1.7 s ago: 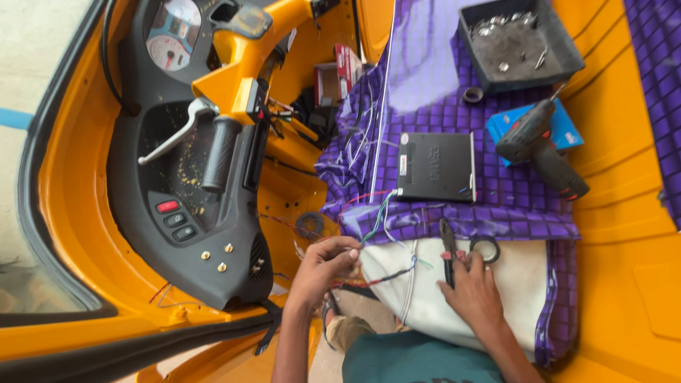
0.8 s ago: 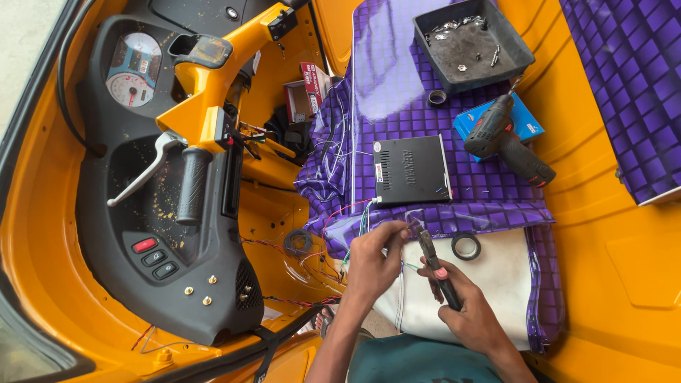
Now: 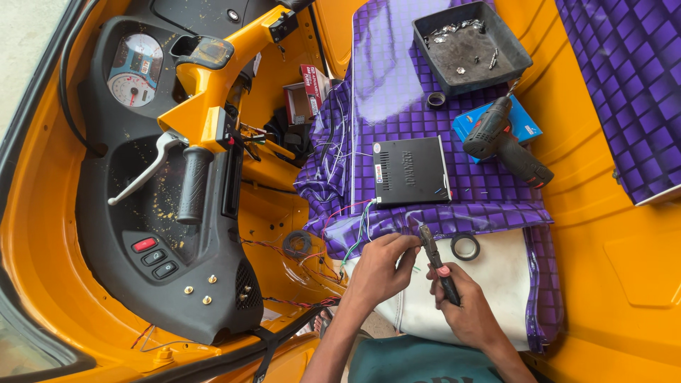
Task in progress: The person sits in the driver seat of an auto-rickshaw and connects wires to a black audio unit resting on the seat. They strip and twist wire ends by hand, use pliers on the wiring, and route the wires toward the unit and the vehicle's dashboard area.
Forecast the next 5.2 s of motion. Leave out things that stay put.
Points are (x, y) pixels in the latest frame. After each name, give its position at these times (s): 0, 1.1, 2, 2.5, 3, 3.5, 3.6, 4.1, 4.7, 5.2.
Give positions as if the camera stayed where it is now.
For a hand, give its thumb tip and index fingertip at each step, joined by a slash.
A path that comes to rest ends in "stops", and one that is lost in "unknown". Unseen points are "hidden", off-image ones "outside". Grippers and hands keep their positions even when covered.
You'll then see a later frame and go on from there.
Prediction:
red and black pliers: (438, 271) (429, 264) (413, 269) (434, 251) (460, 274) (460, 281) (454, 280) (439, 286) (432, 268) (431, 269)
multicoloured audio wire harness: (364, 226) (365, 223) (363, 228) (361, 227) (362, 227) (362, 227) (362, 228) (360, 231) (353, 236) (356, 236)
twisted red and black wire: (303, 303) (303, 303) (303, 303) (303, 303) (303, 303) (303, 303) (303, 303) (353, 296) (344, 299) (345, 296)
left hand: (415, 250)/(419, 242) (406, 239)/(410, 232) (396, 261)/(390, 263) (394, 257)/(384, 259) (316, 249)/(324, 253) (328, 259)/(326, 251) (330, 281)/(329, 264) (355, 305)/(363, 277) (322, 288)/(319, 270) (344, 287)/(328, 269)
right hand: (444, 301)/(430, 282) (435, 298)/(413, 266) (430, 308)/(409, 287) (432, 282)/(416, 260) (460, 304)/(462, 304) (463, 315)/(461, 314) (459, 314)/(457, 313) (450, 322)/(445, 317) (429, 288)/(441, 267) (354, 289)/(348, 267)

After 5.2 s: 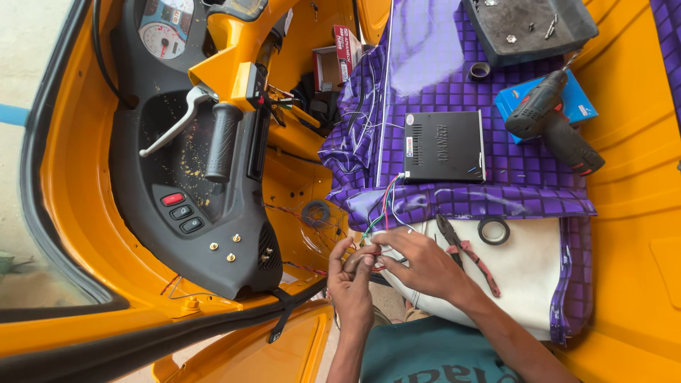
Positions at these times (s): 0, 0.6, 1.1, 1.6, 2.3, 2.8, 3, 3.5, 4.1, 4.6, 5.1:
red and black pliers: (462, 250) (462, 250) (459, 249) (470, 246) (462, 252) (463, 251) (463, 250) (451, 266) (441, 270) (480, 248) (475, 262)
multicoloured audio wire harness: (384, 209) (390, 203) (390, 198) (393, 199) (394, 198) (394, 199) (395, 198) (389, 200) (389, 200) (396, 210) (392, 209)
left hand: (368, 258)/(352, 239) (368, 245)/(374, 228) (405, 228)/(409, 226) (439, 223)/(439, 214) (440, 220)/(440, 218) (448, 230)/(447, 222) (451, 229)/(449, 220) (433, 253)/(426, 254) (416, 259)/(429, 255) (464, 286)/(458, 282) (435, 250)/(437, 249)
right hand: (379, 261)/(375, 238) (395, 243)/(393, 236) (460, 286)/(470, 265) (472, 279)/(469, 273) (475, 289)/(454, 252) (474, 283)/(456, 262) (474, 279)/(462, 257) (473, 291)/(463, 292) (461, 298)/(458, 302) (481, 283)/(472, 269) (480, 287)/(481, 285)

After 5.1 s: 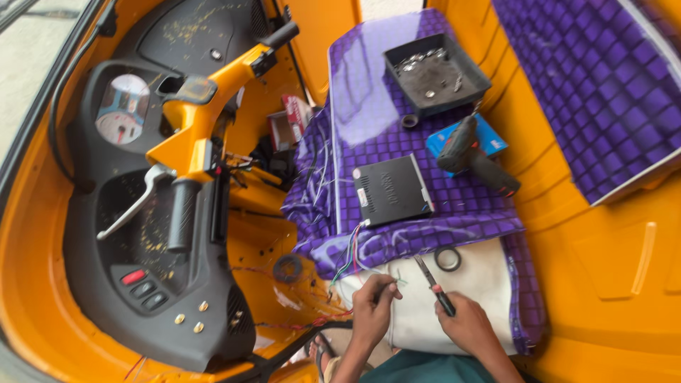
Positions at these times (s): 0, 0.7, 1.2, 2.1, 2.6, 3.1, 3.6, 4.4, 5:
twisted red and black wire: (319, 322) (323, 303) (326, 291) (328, 274) (332, 273) (332, 293) (317, 296) (262, 300) (262, 300)
thin white wire with taped end: hidden hidden hidden (275, 259) (273, 261) (260, 255) (255, 262) (254, 274) (257, 275)
left hand: (393, 284)/(394, 283) (369, 282)/(365, 265) (244, 256)/(242, 257) (276, 255)/(270, 253) (264, 261)/(264, 256) (268, 257)/(266, 251) (266, 262)/(266, 262) (272, 281)/(274, 275) (276, 281)/(277, 276)
right hand: (442, 312)/(443, 311) (370, 294)/(364, 282) (376, 277)/(373, 276) (376, 264)/(373, 261) (367, 259)/(363, 257) (402, 256)/(400, 233) (350, 312)/(352, 303) (278, 278)/(276, 267) (283, 277)/(280, 272)

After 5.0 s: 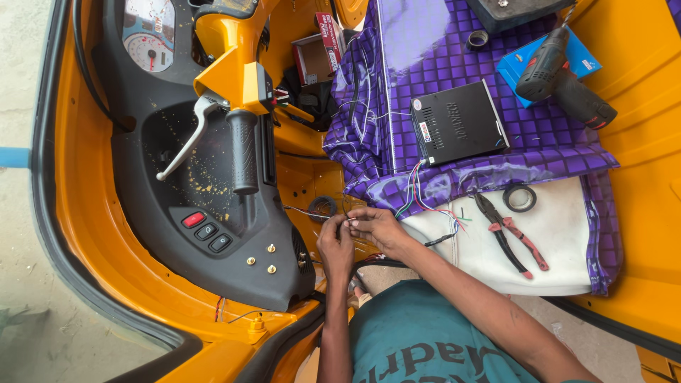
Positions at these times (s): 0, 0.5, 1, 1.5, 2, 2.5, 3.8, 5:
twisted red and black wire: (430, 244) (430, 244) (430, 244) (430, 244) (430, 244) (430, 244) (428, 291) (477, 271)
thin white wire with taped end: (322, 217) (324, 218) (327, 219) (327, 222) (328, 236) (366, 233) hidden hidden
left hand: (344, 223)/(343, 217) (345, 225)/(345, 219) (348, 227)/(348, 221) (346, 227)/(344, 223) (346, 241)/(344, 236) (389, 238)/(383, 226) (396, 275)/(393, 264) (405, 254)/(403, 252)
right hand: (351, 219)/(346, 213) (352, 222)/(347, 216) (354, 223)/(349, 218) (370, 218)/(366, 212) (446, 213)/(441, 205) (510, 215)/(506, 206) (420, 260)/(408, 250) (424, 252)/(426, 257)

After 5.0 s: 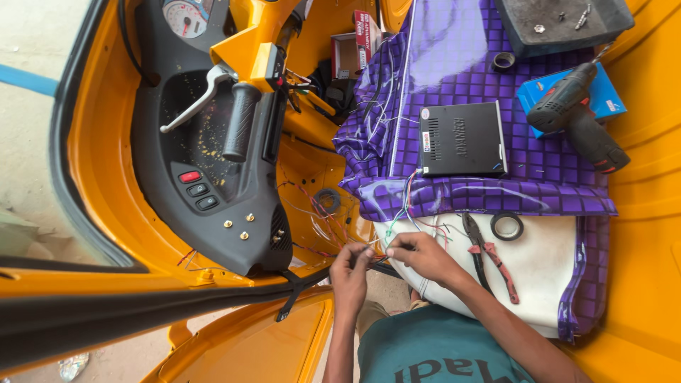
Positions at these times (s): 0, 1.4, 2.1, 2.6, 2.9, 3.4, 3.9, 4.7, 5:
multicoloured audio wire harness: (406, 200) (399, 198) (399, 194) (399, 192) (397, 191) (395, 189) (394, 189) (398, 184) (401, 193)
twisted red and black wire: (377, 255) (354, 253) (352, 251) (349, 249) (348, 243) (344, 245) stops
left hand: (369, 251)/(369, 249) (405, 260)/(395, 265) (406, 254)/(397, 263) (405, 255)/(396, 264) (402, 255)/(391, 261) (398, 255)/(388, 259) (398, 256)/(385, 259) (403, 265)/(393, 266) (389, 251)/(386, 254)
right hand: (389, 253)/(390, 258) (407, 229)/(403, 230) (408, 223)/(401, 214) (407, 221)/(400, 212) (404, 221)/(396, 211) (404, 222)/(395, 209) (404, 219)/(394, 207) (405, 208)/(394, 198) (418, 219)/(412, 212)

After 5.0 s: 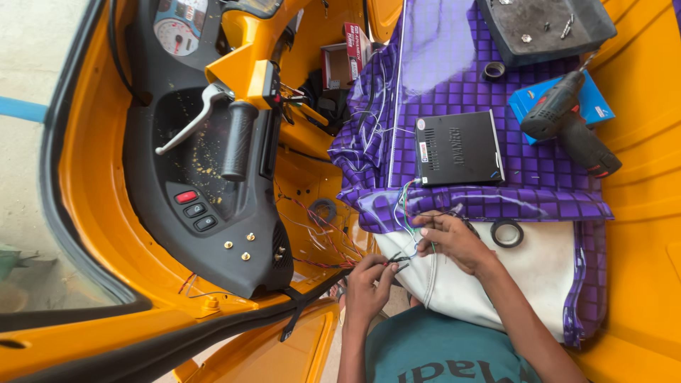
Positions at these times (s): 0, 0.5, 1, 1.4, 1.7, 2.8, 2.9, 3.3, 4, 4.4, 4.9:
multicoloured audio wire harness: (403, 206) (406, 208) (402, 205) (419, 180) (404, 197) (401, 208) stops
twisted red and black wire: (347, 263) (350, 263) (356, 263) (351, 264) (347, 255) (340, 259) (340, 259) (340, 259) (338, 260) (337, 261) (327, 264)
left hand: (395, 266)/(392, 269) (396, 267)/(387, 249) (402, 257)/(399, 260) (394, 272)/(392, 273) (378, 268)/(377, 265) (362, 298)/(360, 291) (361, 295)/(359, 283) (364, 292)/(347, 262) (350, 284)/(348, 266) (354, 284)/(360, 253) (368, 275)/(376, 261)
right hand: (422, 232)/(415, 224) (402, 241)/(400, 249) (393, 223)/(398, 227) (404, 197)/(408, 200) (401, 219)/(403, 220) (409, 276)/(402, 267) (395, 279)/(390, 268) (366, 280)/(372, 281) (379, 273)/(387, 275) (367, 285)/(377, 279) (376, 282)/(394, 286)

